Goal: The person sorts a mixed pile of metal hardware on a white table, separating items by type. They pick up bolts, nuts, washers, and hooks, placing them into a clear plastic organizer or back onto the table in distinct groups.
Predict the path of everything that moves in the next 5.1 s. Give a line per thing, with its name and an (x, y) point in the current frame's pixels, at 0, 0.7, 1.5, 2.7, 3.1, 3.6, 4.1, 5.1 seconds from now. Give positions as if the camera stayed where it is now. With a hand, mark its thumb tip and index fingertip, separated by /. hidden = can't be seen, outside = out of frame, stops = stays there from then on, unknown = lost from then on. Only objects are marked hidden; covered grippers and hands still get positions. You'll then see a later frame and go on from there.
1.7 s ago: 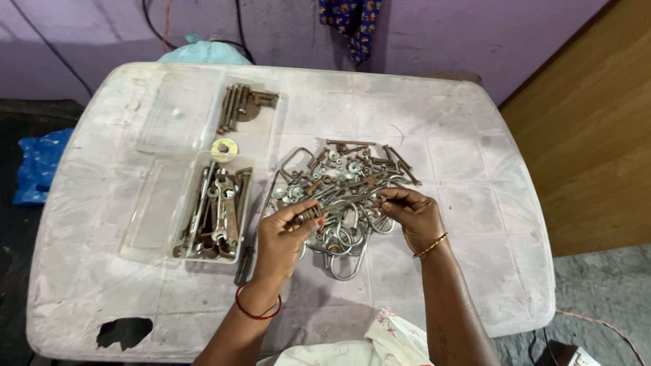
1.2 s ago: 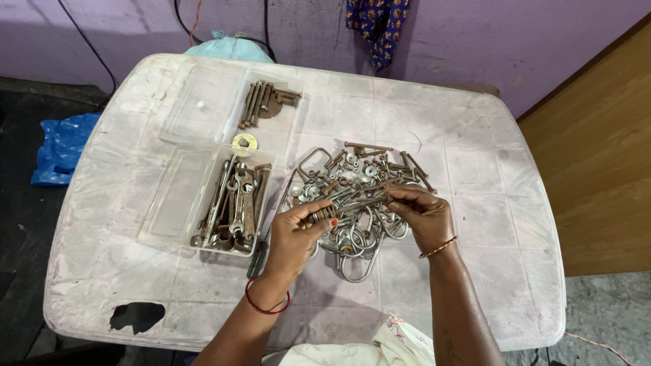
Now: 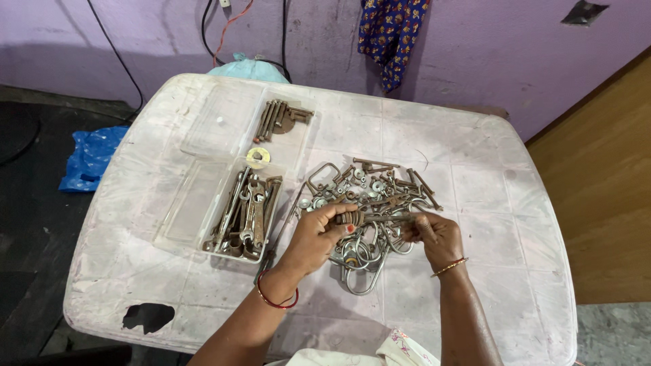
long rusty bolt with stacked washers and nuts: (368, 218) (377, 220) (379, 223) (381, 216) (376, 217) (364, 218) (346, 216) (354, 212)
left hand: (351, 227)/(358, 209) (355, 227)/(361, 209) (346, 225)/(356, 210) (348, 221)/(356, 207) (347, 222)/(355, 207) (349, 225)/(355, 208) (328, 195)/(332, 179) (347, 199)/(341, 178)
right hand: (417, 213)/(406, 215) (414, 227)/(413, 213) (414, 232)/(419, 223) (412, 231)/(419, 209) (406, 227)/(409, 212) (395, 227)/(397, 207) (366, 232)/(366, 220) (367, 227)/(367, 216)

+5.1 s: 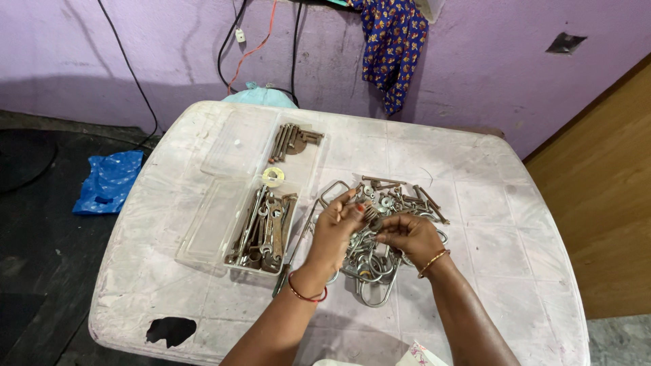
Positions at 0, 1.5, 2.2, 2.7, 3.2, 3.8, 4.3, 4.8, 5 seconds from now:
long rusty bolt with stacked washers and nuts: (372, 219) (297, 157) (298, 160) (298, 162) (309, 164) stops
left hand: (362, 211)/(355, 192) (355, 249)/(353, 236) (352, 250)/(351, 235) (329, 199)/(332, 193) (304, 159)/(301, 162) (306, 153)/(308, 146) (303, 161)/(307, 148) (316, 159)/(316, 148) (333, 178)/(331, 166)
right hand: (380, 238)/(379, 227) (306, 157)/(320, 164) (313, 166)/(317, 163) (380, 197)/(386, 198) (406, 236)/(416, 217) (405, 236)/(415, 217) (406, 234)/(417, 218) (412, 237)/(420, 221) (415, 236)/(422, 220)

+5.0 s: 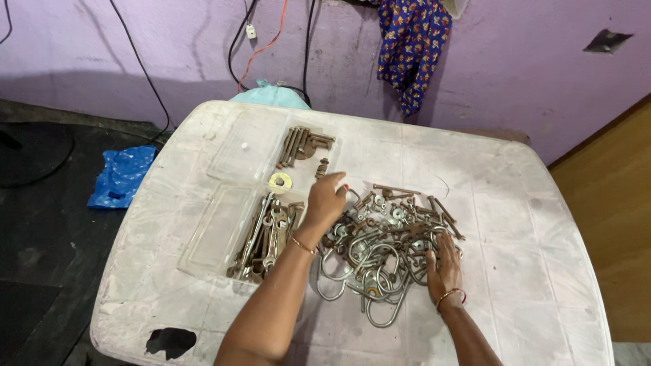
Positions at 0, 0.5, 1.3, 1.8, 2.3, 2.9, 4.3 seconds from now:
left hand: (345, 187)/(342, 174) (358, 225)/(359, 217) (346, 223)/(348, 220) (331, 225)/(336, 222) (335, 239)/(332, 230) (348, 237)/(346, 226) (336, 237)/(341, 237)
right hand: (429, 252)/(438, 234) (441, 251)/(446, 234) (440, 251)/(442, 236) (463, 254)/(464, 241) (450, 250)/(456, 245) (440, 254)/(441, 248) (437, 253)/(439, 248)

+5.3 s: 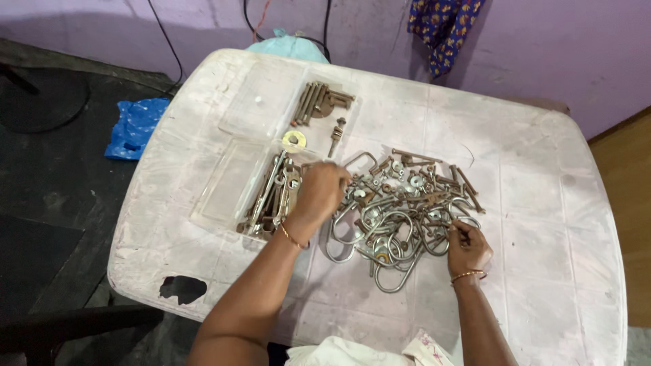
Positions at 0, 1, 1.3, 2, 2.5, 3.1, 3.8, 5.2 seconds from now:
short rusty bolt: hidden hidden (347, 223) (340, 225) (385, 245) (393, 246) (360, 230) (395, 244)
left hand: (340, 183)/(345, 183) (342, 219)/(350, 211) (340, 222)/(342, 211) (333, 230)/(333, 220) (369, 246)/(372, 239) (380, 248)/(385, 239) (349, 233)/(352, 226) (382, 249)/(386, 238)
right hand: (452, 227)/(455, 223) (450, 228)/(452, 223) (382, 217)/(382, 212) (363, 224)/(367, 220) (403, 253)/(404, 242) (413, 246)/(412, 246) (374, 244)/(367, 242) (416, 239)/(407, 246)

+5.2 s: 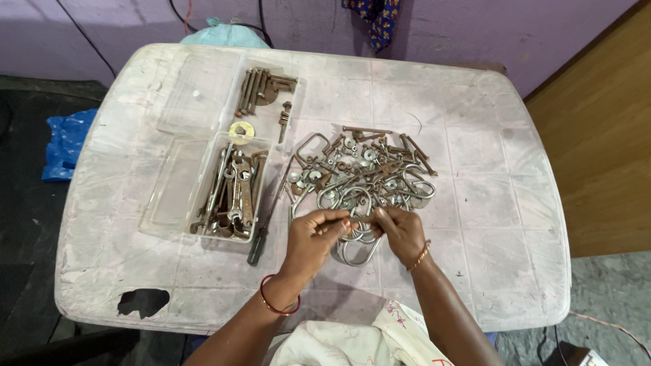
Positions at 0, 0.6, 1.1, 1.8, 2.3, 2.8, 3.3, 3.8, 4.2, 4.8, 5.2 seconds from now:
short rusty bolt: (359, 219) (326, 209) (329, 211) (327, 211) (318, 211) (325, 214) (326, 207) (333, 208) (351, 217) (360, 222) (355, 218)
small metal nut: hidden hidden hidden hidden hidden hidden hidden (361, 192) (373, 209) (381, 209) (374, 208)
left hand: (346, 225)/(348, 214) (315, 218)/(317, 211) (318, 222)/(321, 214) (319, 220)/(322, 213) (314, 218)/(317, 211) (323, 219)/(325, 210) (319, 211)/(322, 202) (322, 211)/(324, 205) (338, 214)/(341, 207) (345, 217)/(349, 208) (340, 216)/(344, 205)
right hand: (379, 210)/(372, 219) (409, 195)/(410, 189) (370, 213)/(368, 193) (383, 187)/(369, 169) (386, 185)/(381, 185) (370, 190)/(370, 185) (370, 180)/(365, 173) (364, 199)/(360, 187) (377, 216)/(376, 204) (387, 198)/(375, 207) (375, 215)/(371, 204)

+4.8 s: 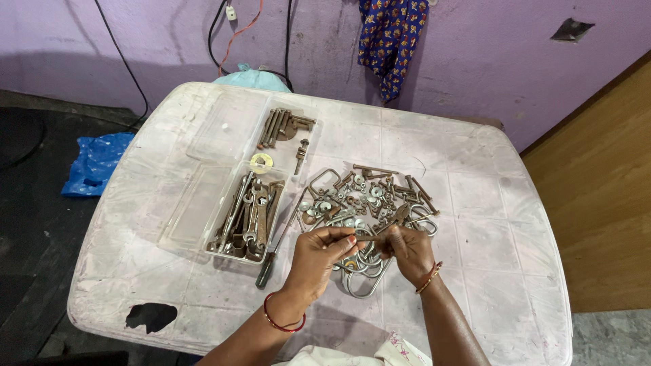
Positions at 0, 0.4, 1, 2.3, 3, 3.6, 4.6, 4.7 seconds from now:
short rusty bolt: (366, 238) (363, 235) (307, 177) hidden hidden (319, 151) stops
small metal nut: (384, 237) (376, 236) (321, 174) hidden hidden hidden hidden hidden
left hand: (350, 240)/(354, 232) (345, 239)/(349, 229) (304, 185)/(304, 176) (292, 157)/(304, 151) (320, 165)/(315, 154) (344, 239)/(345, 226) (337, 224)/(335, 204) (339, 216)/(339, 197)
right hand: (389, 227)/(377, 235) (377, 242)/(374, 232) (370, 228)/(393, 197) (371, 230)/(383, 212) (365, 225)/(378, 208) (328, 273)/(292, 252) (296, 273)/(265, 261) (288, 270)/(257, 254)

